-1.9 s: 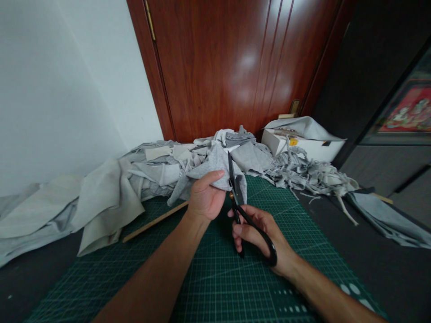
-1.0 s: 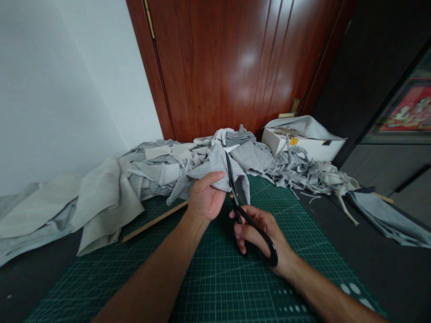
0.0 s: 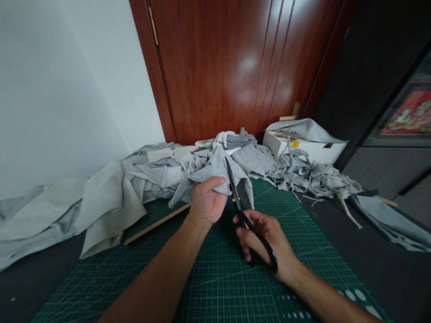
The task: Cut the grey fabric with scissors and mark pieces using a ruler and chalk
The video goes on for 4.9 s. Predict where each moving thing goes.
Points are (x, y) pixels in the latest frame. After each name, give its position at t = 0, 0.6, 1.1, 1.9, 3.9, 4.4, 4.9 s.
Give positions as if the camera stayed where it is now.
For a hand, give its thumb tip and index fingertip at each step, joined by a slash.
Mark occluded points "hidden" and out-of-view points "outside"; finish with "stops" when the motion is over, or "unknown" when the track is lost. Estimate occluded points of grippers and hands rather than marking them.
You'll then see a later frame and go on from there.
grey fabric piece: (217, 172) (216, 172) (217, 172) (221, 182) hidden (222, 179) (222, 179)
left hand: (228, 178)/(219, 151) (227, 178)/(218, 153) (228, 178)/(219, 154) (222, 170)/(221, 163) unknown

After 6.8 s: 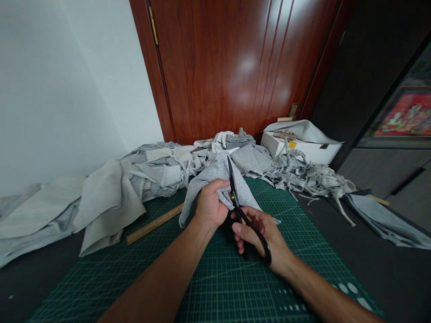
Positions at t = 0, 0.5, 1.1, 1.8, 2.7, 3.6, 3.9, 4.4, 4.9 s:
right hand: (228, 230)/(233, 221) (231, 222)/(232, 220) (232, 221)/(234, 222) (232, 221)/(236, 224) (229, 223)/(237, 223) (229, 221)/(236, 220) (230, 220)/(235, 219) (229, 224)/(234, 221) (228, 227)/(232, 223)

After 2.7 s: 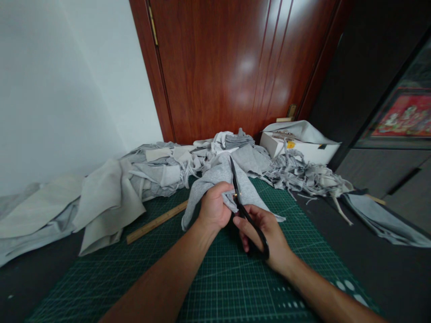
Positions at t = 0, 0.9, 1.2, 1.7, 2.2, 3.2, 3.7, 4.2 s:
left hand: (235, 185)/(232, 183) (232, 189)/(229, 184) (231, 193)/(230, 177) (225, 168)/(220, 162) (222, 182)/(215, 160) (229, 177)/(223, 168) unknown

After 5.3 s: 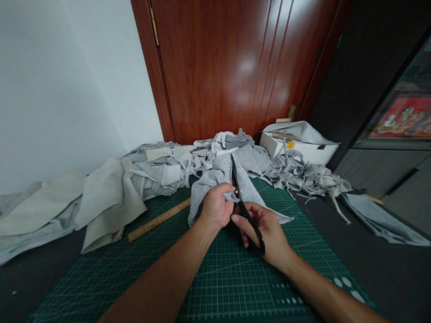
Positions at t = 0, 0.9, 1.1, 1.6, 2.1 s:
black scissors: (242, 205) (245, 204) (245, 203) (248, 200) (249, 200)
left hand: (236, 189)/(234, 184) (236, 197)/(236, 194) (240, 191)/(241, 192) (239, 202)/(238, 199) (238, 203)/(240, 199)
right hand: (229, 219)/(237, 218) (233, 215)/(239, 215) (233, 216)/(239, 213) (237, 211)/(241, 210) (238, 210)/(242, 209)

